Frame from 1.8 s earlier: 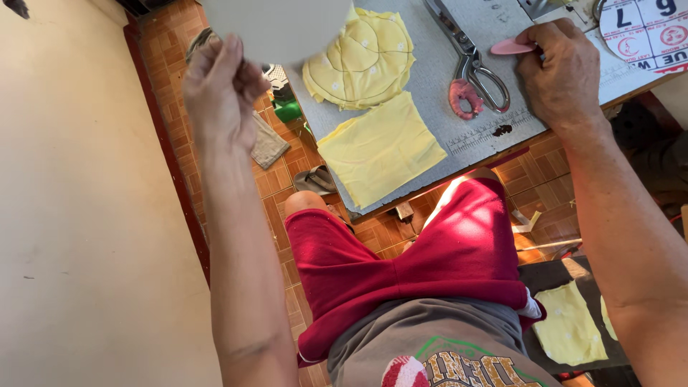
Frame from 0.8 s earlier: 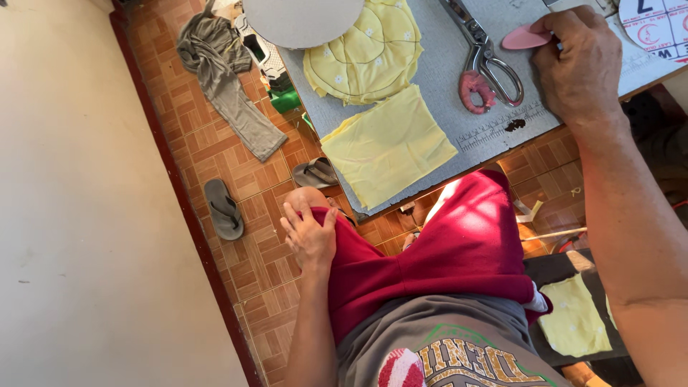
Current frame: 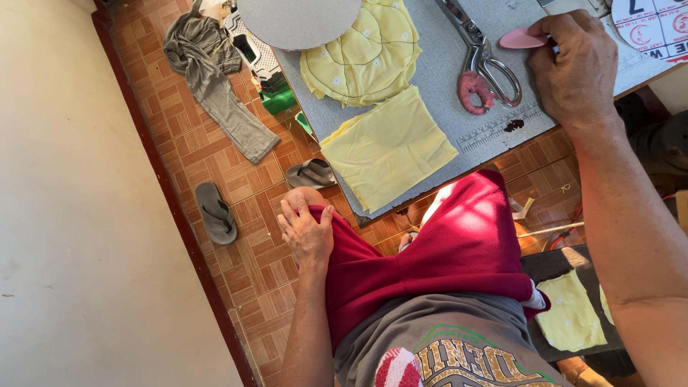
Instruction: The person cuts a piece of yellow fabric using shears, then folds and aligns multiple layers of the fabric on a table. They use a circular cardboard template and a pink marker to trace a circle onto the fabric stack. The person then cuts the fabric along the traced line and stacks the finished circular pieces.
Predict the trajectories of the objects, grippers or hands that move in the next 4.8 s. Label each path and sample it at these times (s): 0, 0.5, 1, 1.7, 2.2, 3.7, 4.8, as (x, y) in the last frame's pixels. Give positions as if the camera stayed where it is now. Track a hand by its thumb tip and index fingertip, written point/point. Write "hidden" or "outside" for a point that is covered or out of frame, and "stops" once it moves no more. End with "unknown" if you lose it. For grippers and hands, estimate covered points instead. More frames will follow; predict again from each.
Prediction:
round cardboard template: (299, 14) (299, 14) (299, 14) (299, 14) (299, 14) (299, 14) (311, 1)
pink tailor's chalk marker: (522, 40) (521, 38) (522, 39) (522, 36) (450, 91) (442, 91) hidden
left hand: (331, 207)/(297, 193) (331, 206)/(297, 193) (332, 206)/(298, 194) (311, 193)/(289, 187) (406, 207)/(398, 196) (373, 130)/(350, 115) (294, 45)/(298, 59)
right hand: (551, 52)/(538, 38) (550, 53)/(538, 38) (550, 53)/(540, 42) (554, 48)/(545, 38) (457, 100)/(462, 92) (456, 92)/(465, 73) (358, 3)/(364, 7)

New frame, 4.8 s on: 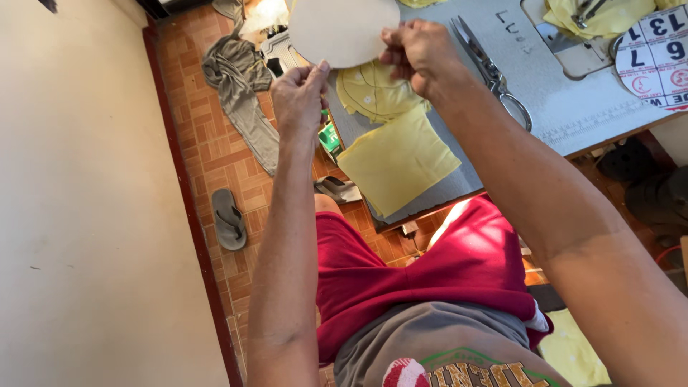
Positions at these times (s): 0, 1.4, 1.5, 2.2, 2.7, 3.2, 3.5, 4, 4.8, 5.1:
round cardboard template: (344, 24) (425, 222) (426, 222) (426, 209) (428, 217) (432, 217) (429, 218) (421, 220) (417, 225) (414, 230)
pink tailor's chalk marker: hidden (458, 125) (458, 125) (458, 125) (458, 125) (458, 125) (458, 125) (458, 125) (428, 133) (364, 190)
left hand: (324, 61)/(326, 74) (380, 259)/(393, 260) (382, 258)/(394, 260) (477, 247)/(441, 207) (468, 224)/(425, 188) (473, 223)/(426, 190) (464, 215)/(420, 184) (462, 210)/(417, 182) (443, 209)/(419, 177) (442, 210)/(415, 183)
right hand: (386, 28)/(391, 33) (485, 229)/(480, 218) (486, 227)/(481, 215) (488, 222)/(484, 210) (488, 227)/(483, 212) (492, 227)/(488, 216) (491, 226)/(483, 219) (501, 148)/(507, 139) (442, 131)/(433, 116) (399, 184)/(382, 171)

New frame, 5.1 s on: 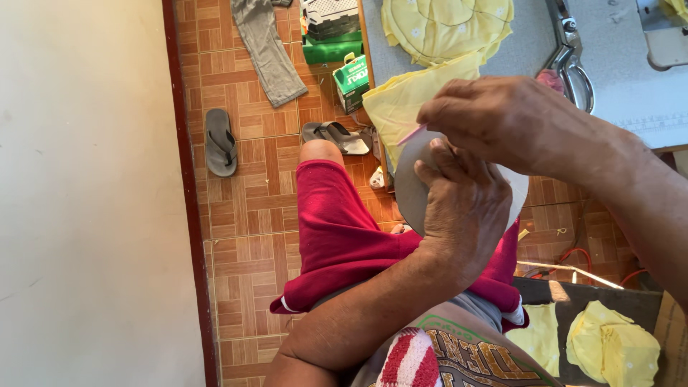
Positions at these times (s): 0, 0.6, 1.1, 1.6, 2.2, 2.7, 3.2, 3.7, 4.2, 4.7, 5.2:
round cardboard template: (460, 188) (418, 195) (413, 197) (413, 196) (461, 187) (462, 181) (460, 178) (462, 180) (464, 185) (468, 184) (594, 170)
pink tailor's chalk marker: (413, 133) (405, 152) (397, 168) (399, 165) (411, 139) (445, 113) (485, 106) (549, 112) (589, 81) (595, 77) (595, 77)
left hand: (480, 181)/(461, 145) (482, 188)/(463, 163) (487, 184)/(474, 172) (483, 189)/(472, 178) (479, 185)/(465, 145) (480, 186)/(467, 147) (479, 178)/(466, 139) (482, 178)/(469, 139) (505, 189)/(468, 143) (505, 188)/(474, 146) (573, 309)/(579, 283)
right hand: (447, 140)/(432, 121) (436, 154)/(411, 143) (423, 173)/(399, 168) (425, 164)/(398, 162) (433, 137)/(412, 134) (453, 121)/(436, 111) (484, 117)/(477, 95) (546, 121)/(541, 99) (589, 71)/(587, 68) (572, 177)/(561, 186) (643, 220)/(641, 227)

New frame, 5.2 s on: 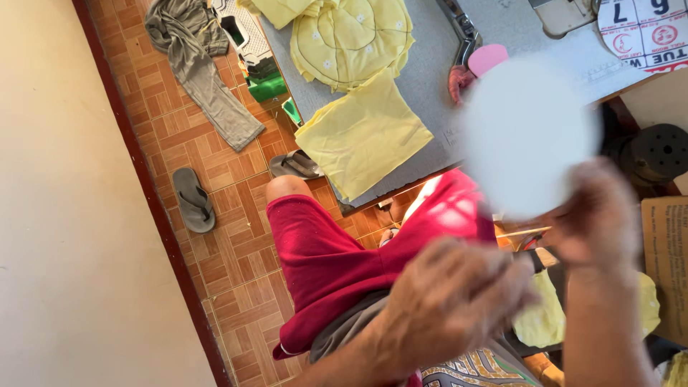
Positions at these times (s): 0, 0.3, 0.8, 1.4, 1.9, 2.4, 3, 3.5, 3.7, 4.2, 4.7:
round cardboard template: (529, 138) (643, 107) (607, 54) (586, 63) (579, 62) (568, 60) (562, 63) (559, 61) (557, 63) stops
left hand: (518, 288)/(516, 263) (486, 291)/(479, 272) (447, 277)/(438, 272) (448, 273)/(439, 263) (441, 275)/(434, 263) (443, 277)/(436, 260) (442, 277)/(434, 263) (442, 278)/(431, 267) (443, 279)/(432, 268) (443, 278)/(432, 265) (446, 282)/(433, 271)
right hand: (585, 173)/(585, 180) (661, 172)/(653, 176) (622, 115)/(619, 123) (615, 114)/(608, 114) (607, 115)/(600, 115) (596, 116)/(594, 119) (590, 118)/(592, 124) (588, 116)/(590, 125) stops

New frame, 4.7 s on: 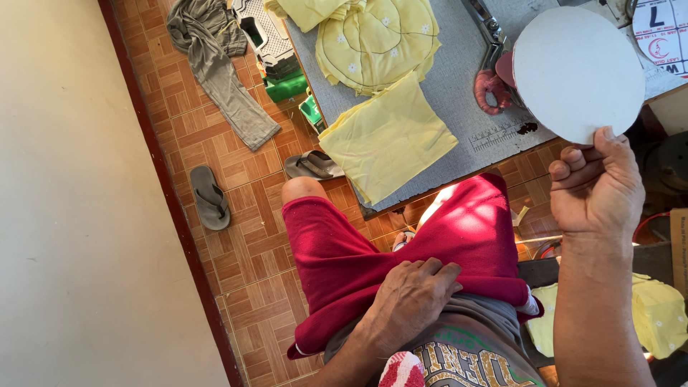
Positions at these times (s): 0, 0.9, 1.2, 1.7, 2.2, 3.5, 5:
round cardboard template: (578, 75) (578, 77) (578, 76) (577, 76) (576, 77) (588, 13) outside
left hand: (461, 291)/(448, 279) (461, 291)/(448, 279) (461, 291)/(448, 279) (461, 290)/(447, 278) (461, 291)/(447, 279) (331, 115)/(325, 106) (345, 122)/(331, 117)
right hand: (609, 130)/(609, 136) (606, 132)/(608, 141) (606, 132)/(608, 140) (605, 131)/(607, 137) (604, 131)/(606, 137) (615, 54)/(626, 75) (446, 117)/(446, 101)

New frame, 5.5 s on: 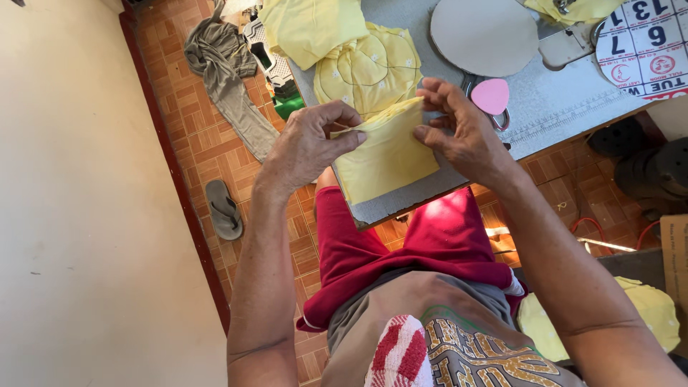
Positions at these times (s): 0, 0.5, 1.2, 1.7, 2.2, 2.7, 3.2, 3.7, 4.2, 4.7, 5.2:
folded yellow fabric rectangle: (387, 151) (384, 135) (388, 130) (386, 138) (338, 59) (328, 35) (332, 37) outside (309, 33) (306, 5) (320, 19)
left hand: (366, 136)/(361, 131) (314, 91)/(343, 99) (332, 101)/(346, 108) (353, 124)/(351, 111) (298, 46)/(291, 36) (286, 23)/(276, 16) (309, 32)/(273, 25) (201, 6)/(247, 38) (279, 20)/(283, 17) (276, 7)/(279, 9) (305, 25)/(292, 25)
right hand: (417, 132)/(422, 88) (423, 107)/(420, 92) (429, 97)/(422, 88) (422, 104)/(423, 86) (371, 14)/(372, 4) outside (348, 9)/(355, 1) outside outside outside outside

